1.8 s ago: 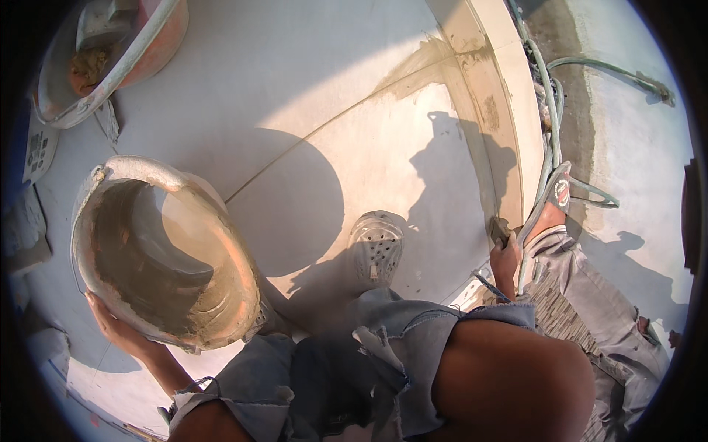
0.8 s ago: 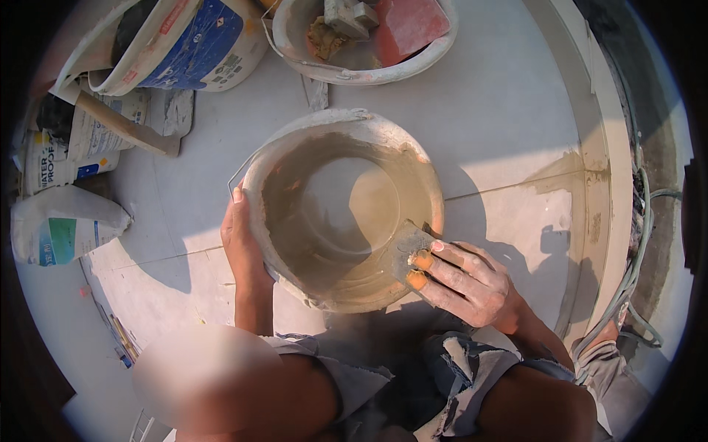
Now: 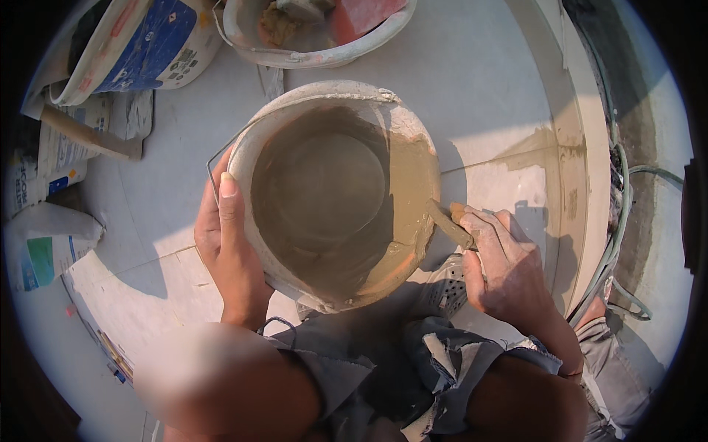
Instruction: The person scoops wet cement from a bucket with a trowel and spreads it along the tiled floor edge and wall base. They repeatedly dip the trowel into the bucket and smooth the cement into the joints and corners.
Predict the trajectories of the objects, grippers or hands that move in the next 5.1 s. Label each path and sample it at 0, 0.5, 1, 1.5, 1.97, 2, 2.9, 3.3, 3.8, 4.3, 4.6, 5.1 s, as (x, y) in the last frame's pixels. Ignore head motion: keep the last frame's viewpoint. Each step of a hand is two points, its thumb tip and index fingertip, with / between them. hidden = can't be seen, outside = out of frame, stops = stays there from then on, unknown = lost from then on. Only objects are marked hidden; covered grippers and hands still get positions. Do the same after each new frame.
cement-coated bucket with wet grout: (332, 197) (344, 208) (339, 204) (287, 195) (282, 199) (282, 199) (274, 205) stops
small flat grout scraper: (450, 225) (415, 184) (362, 247) (511, 193) (580, 143) (575, 144) (552, 126) (597, 64) (544, 107) (562, 124) (556, 108) (563, 127)
left hand: (221, 178)/(240, 150) (247, 190)/(262, 151) (233, 195)/(246, 160) (186, 188)/(200, 168) unknown
right hand: (471, 257)/(464, 226) (425, 204)/(421, 182) (361, 249)/(344, 232) (525, 213)/(511, 185) (582, 159)/(577, 142) (582, 161)/(578, 144) (561, 137)/(552, 120) (603, 77)/(598, 62) (553, 117)/(545, 100) (563, 138)/(561, 119) (562, 120)/(557, 104) (569, 139)/(565, 122)

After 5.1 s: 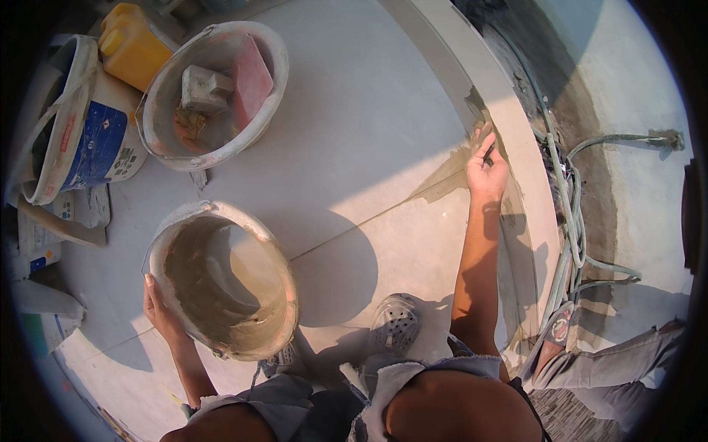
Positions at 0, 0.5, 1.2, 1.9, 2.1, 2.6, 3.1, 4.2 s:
cement-coated bucket with wet grout: (222, 281) (222, 279) (236, 275) (239, 269) (231, 276) (235, 287) hidden hidden
small flat grout scraper: (483, 140) (467, 123) (479, 219) (515, 240) (492, 208) (439, 81) (438, 79) (428, 33)
left hand: (146, 279)/(159, 268) (145, 277)/(159, 266) (155, 275)/(169, 257) (161, 296)/(166, 276) (154, 296)/(160, 278) (193, 363)/(195, 345) unknown
right hand: (492, 151)/(485, 134) (477, 134)/(472, 122) (483, 235)/(484, 214) (520, 250)/(529, 232) (504, 213)/(503, 201) (458, 76)/(443, 76) (455, 78)/(446, 83) (442, 27)/(431, 36)

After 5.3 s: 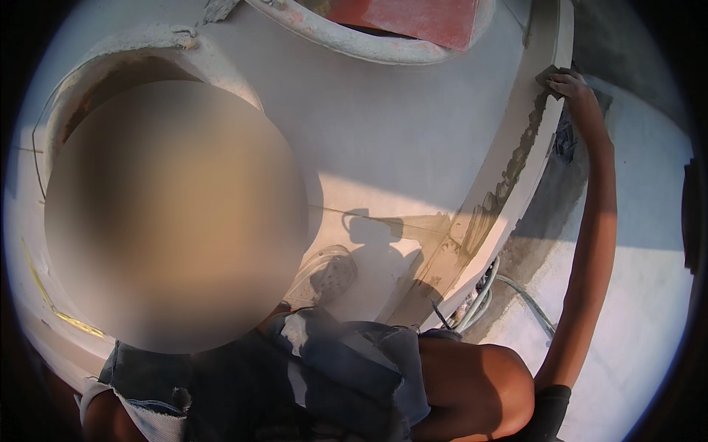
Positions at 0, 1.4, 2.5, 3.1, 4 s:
small flat grout scraper: (551, 81) (504, 172) (461, 247) (247, 247) (492, 199)
right hand: (564, 91)/(551, 79) (509, 174)/(506, 168) (468, 256)/(464, 227) (286, 285)/(254, 272) (479, 211)/(479, 210)

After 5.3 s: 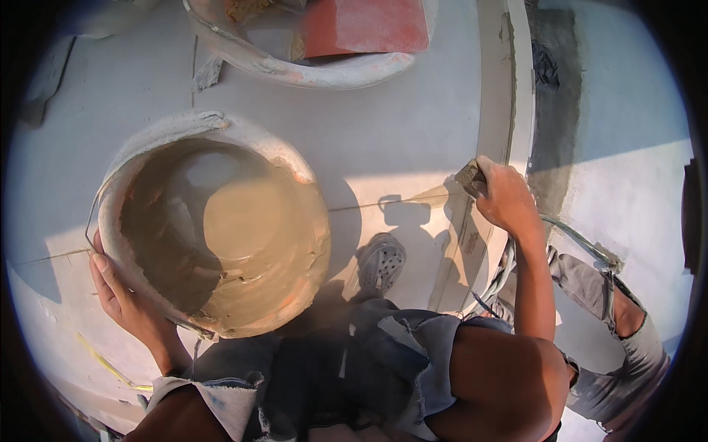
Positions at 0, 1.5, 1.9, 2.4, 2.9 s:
small flat grout scraper: (471, 179) (246, 302) (244, 301) (251, 299) (231, 304)
left hand: (95, 260)/(105, 228) (233, 311)/(213, 286) (241, 307)/(224, 282) (233, 304)/(217, 279) (226, 319)/(204, 274)
right hand: (476, 188)/(476, 178) (286, 314)/(270, 289) (276, 308)/(263, 283) (287, 318)/(275, 276) (281, 301)/(274, 278)

